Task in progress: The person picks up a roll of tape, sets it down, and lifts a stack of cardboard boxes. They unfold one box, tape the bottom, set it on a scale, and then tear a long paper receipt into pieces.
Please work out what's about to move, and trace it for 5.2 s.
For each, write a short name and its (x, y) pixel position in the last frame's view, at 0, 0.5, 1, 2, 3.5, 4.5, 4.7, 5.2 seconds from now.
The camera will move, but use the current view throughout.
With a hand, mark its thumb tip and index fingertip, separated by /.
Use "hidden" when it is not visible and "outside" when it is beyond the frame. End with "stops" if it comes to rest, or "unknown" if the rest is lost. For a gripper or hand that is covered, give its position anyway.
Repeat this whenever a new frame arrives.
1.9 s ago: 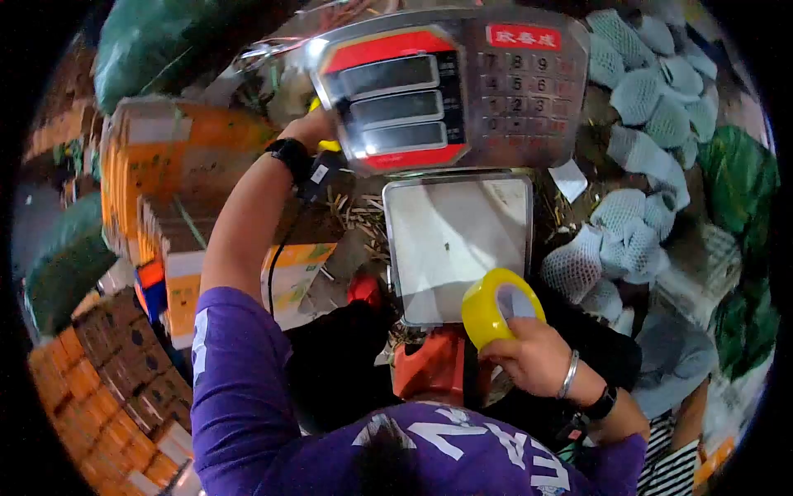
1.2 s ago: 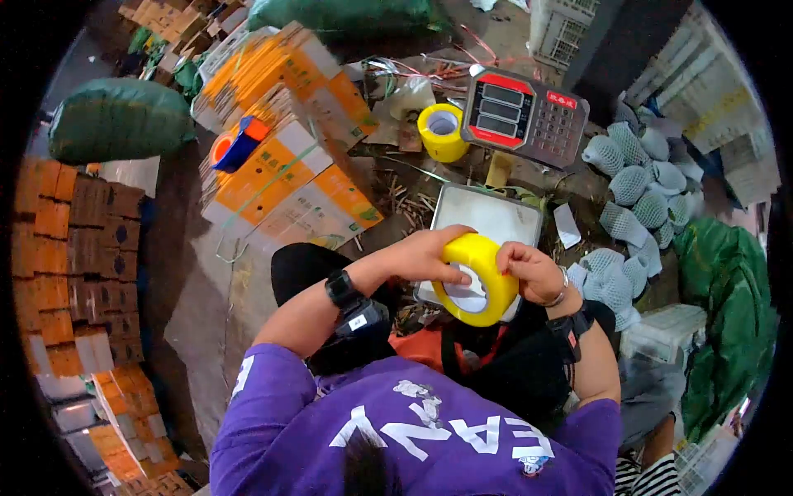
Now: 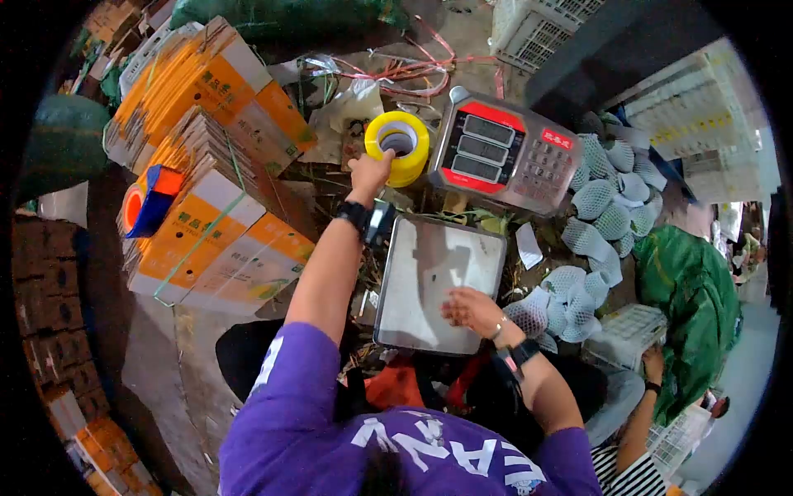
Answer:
blue and orange tape dispenser: (150, 201) (150, 201) (150, 201) (201, 357) (265, 375) stops
stack of flattened orange cardboard boxes: (217, 223) (217, 223) (217, 223) (217, 223) (206, 239) (193, 188) (211, 180) (213, 180)
left hand: (393, 148)/(374, 158) (361, 141)/(378, 145) (383, 134)/(372, 130) (202, 356)/(195, 346) (131, 303)/(132, 295) (96, 255)/(87, 234) (124, 233)/(111, 217) (126, 230)/(122, 220)
right hand: (458, 297)/(449, 294) (405, 151)/(415, 133) (430, 207)/(418, 205) (275, 286)/(273, 273) (236, 320)/(235, 301) (163, 118)/(173, 107) (171, 104)/(191, 69) (187, 116)/(201, 115)

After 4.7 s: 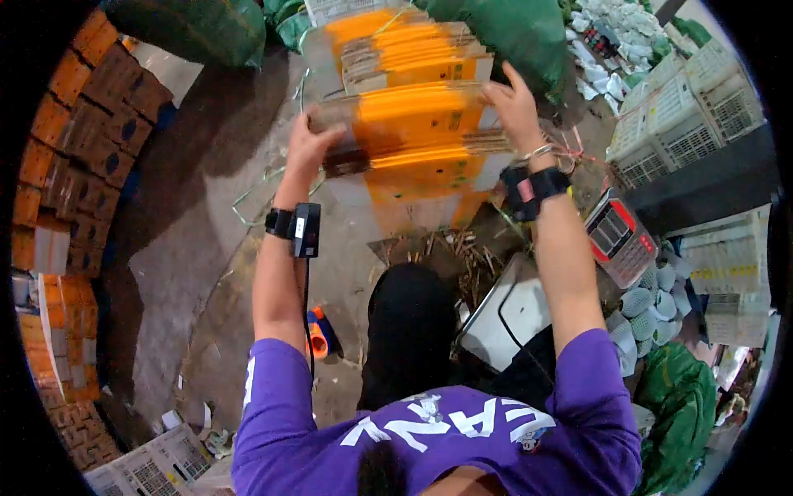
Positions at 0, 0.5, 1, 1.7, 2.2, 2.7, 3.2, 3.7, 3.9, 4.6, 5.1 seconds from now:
stack of flattened orange cardboard boxes: (411, 143) (407, 144) (392, 68) (462, 116) (432, 186) (423, 144) stops
orange and white cardboard box: hidden hidden hidden hidden (422, 227) (432, 213) (559, 324) (581, 370) (574, 371) (593, 377) (568, 356)
left hand: (339, 126)/(318, 102) (332, 125)/(323, 114) outside (231, 219)/(232, 157) (368, 231)/(345, 199) (365, 200)/(351, 191) (494, 316)/(491, 296) (541, 373)/(538, 358) (543, 343)/(536, 335) (560, 381)/(555, 373) (552, 370)/(541, 353)
right hand: (497, 82)/(505, 68) (485, 95)/(477, 98) outside (725, 186)/(721, 142) (517, 177)/(500, 177) (566, 174)/(545, 174) (618, 339)/(617, 332) (620, 356)/(634, 357) (602, 386)/(626, 356) (601, 394)/(621, 375) (571, 406)/(565, 394)

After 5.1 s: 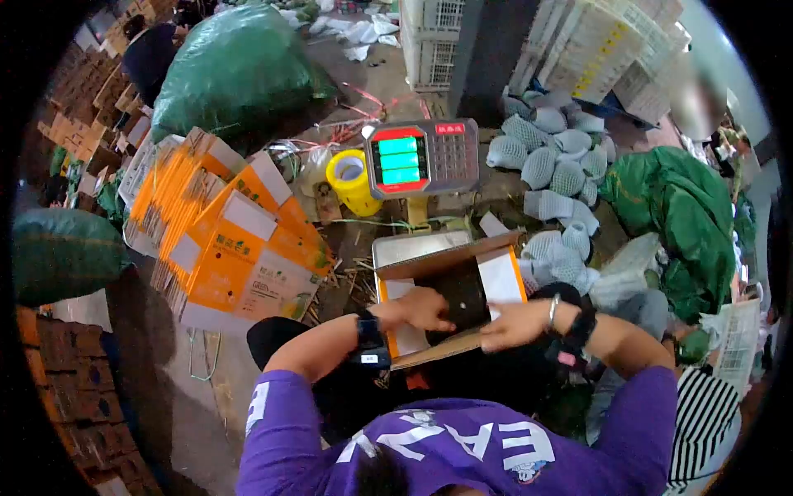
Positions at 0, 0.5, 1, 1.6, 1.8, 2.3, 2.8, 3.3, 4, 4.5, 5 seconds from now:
blue and orange tape dispenser: (308, 414) (308, 414) (308, 414) (308, 414) (308, 414) (308, 414) (284, 393) (437, 283) (462, 283) (402, 300) hidden
orange and white cardboard box: (451, 298) (411, 299) (421, 279) (416, 284) (428, 290) (435, 302) (437, 295) (438, 288) (445, 281) (438, 284) (422, 277)
left hand: (449, 322)/(430, 314) (398, 302)/(373, 277) (379, 284)/(378, 274) (373, 283)/(380, 280) (374, 291)/(373, 290) (275, 409)/(274, 412) (271, 399)/(280, 393) (429, 269)/(412, 272) (473, 271)/(442, 264) (415, 294)/(382, 289) (372, 296)/(369, 293)
right hand: (484, 345)/(486, 330) (468, 236)/(467, 215) (477, 265)/(486, 238) (467, 283)/(480, 231) (465, 280)/(481, 233) (469, 281)/(477, 236) (460, 280)/(474, 231) (473, 277)/(483, 244) (508, 261)/(507, 263) (495, 257)/(500, 277) (488, 260)/(492, 268)

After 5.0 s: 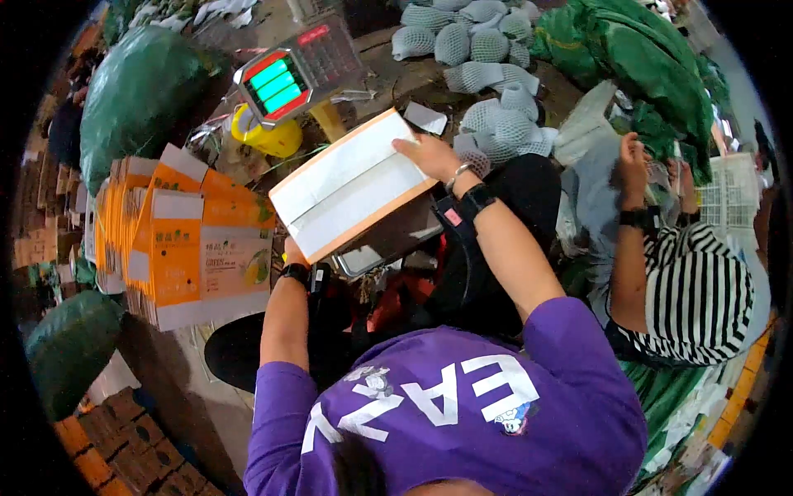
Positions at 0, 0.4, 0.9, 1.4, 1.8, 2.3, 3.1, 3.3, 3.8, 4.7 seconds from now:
blue and orange tape dispenser: hidden hidden hidden (143, 293) (288, 348) (291, 331) (281, 331) (278, 331) (278, 331) hidden
orange and white cardboard box: (353, 188) (334, 197) (349, 195) (377, 194) (359, 196) (359, 196) (359, 196) (359, 196) (359, 196) hidden
left hand: (309, 226)/(309, 225) (263, 242)/(267, 229) (306, 239)/(299, 234) (169, 317)/(167, 300) (288, 352)/(288, 349) (301, 331)/(301, 332) (226, 297)/(224, 285) (217, 303)/(217, 293) (203, 414)/(219, 404) (163, 488)/(171, 487)
right hand: (394, 140)/(411, 149) (421, 183)/(403, 161) (420, 147)/(412, 164) (436, 144)/(432, 139) (452, 130)/(453, 125) (502, 167)/(510, 151) (490, 154)/(496, 143) (506, 152)/(506, 134) (195, 294)/(210, 298) (113, 302)/(118, 309)

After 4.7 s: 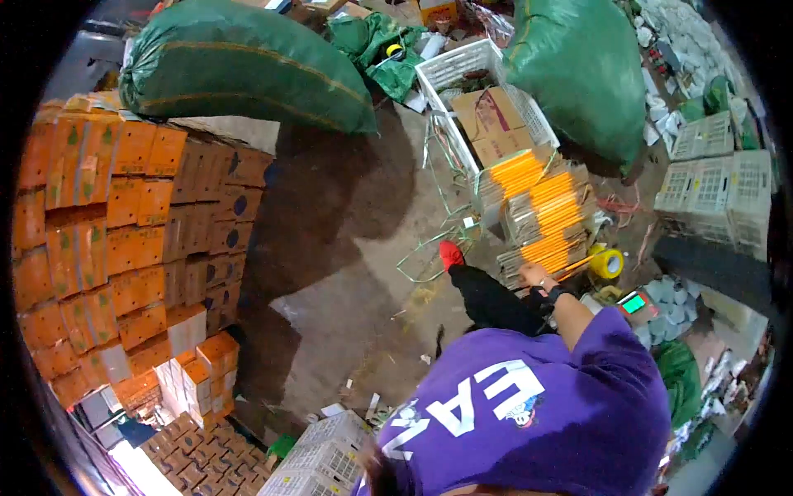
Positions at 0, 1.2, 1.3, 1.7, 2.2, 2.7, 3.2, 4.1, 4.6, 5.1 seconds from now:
left hand: (394, 379)/(396, 377) (319, 36)/(323, 40) (319, 49)/(321, 54) (308, 67)/(314, 68) (361, 5)/(363, 10) (357, 4)/(358, 8) outside outside outside outside
right hand: (525, 264)/(525, 276) (458, 116)/(453, 123) (448, 92)/(442, 99) (452, 79)/(448, 82) (408, 41)/(407, 49) (381, 16)/(381, 23) outside outside outside outside

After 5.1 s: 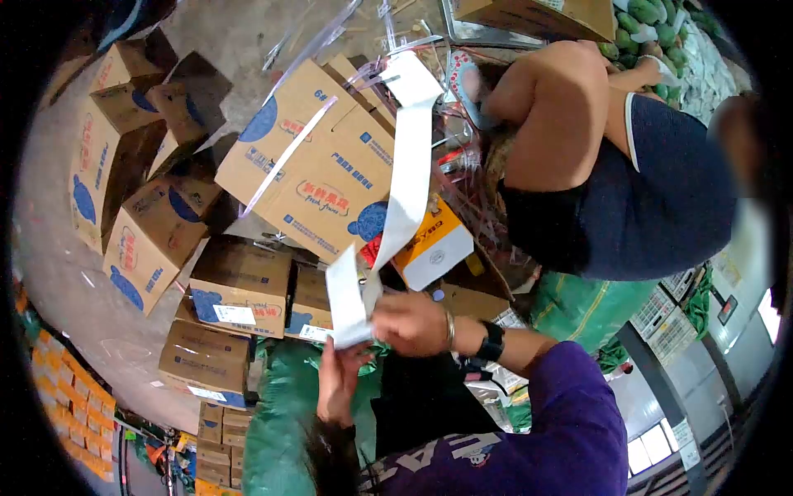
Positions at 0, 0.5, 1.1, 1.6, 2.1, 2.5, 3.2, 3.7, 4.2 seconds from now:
long white paper receipt strip: (403, 205) (367, 289) (394, 226) (386, 216) (380, 214) (320, 317) outside outside (497, 490)
left hand: (332, 336)/(353, 327) (338, 443)/(336, 419) (340, 404)/(342, 397) (349, 392)/(351, 387) (336, 383)/(340, 376) (310, 444)/(305, 427) outside outside outside/(570, 492)
right hand: (378, 332)/(382, 326) (427, 288)/(421, 294) (403, 78)/(422, 50) (409, 84)/(425, 74) (425, 99)/(430, 87) (452, 313)/(419, 285) outside/(542, 492) (540, 476)/(541, 472) (490, 482)/(492, 476)

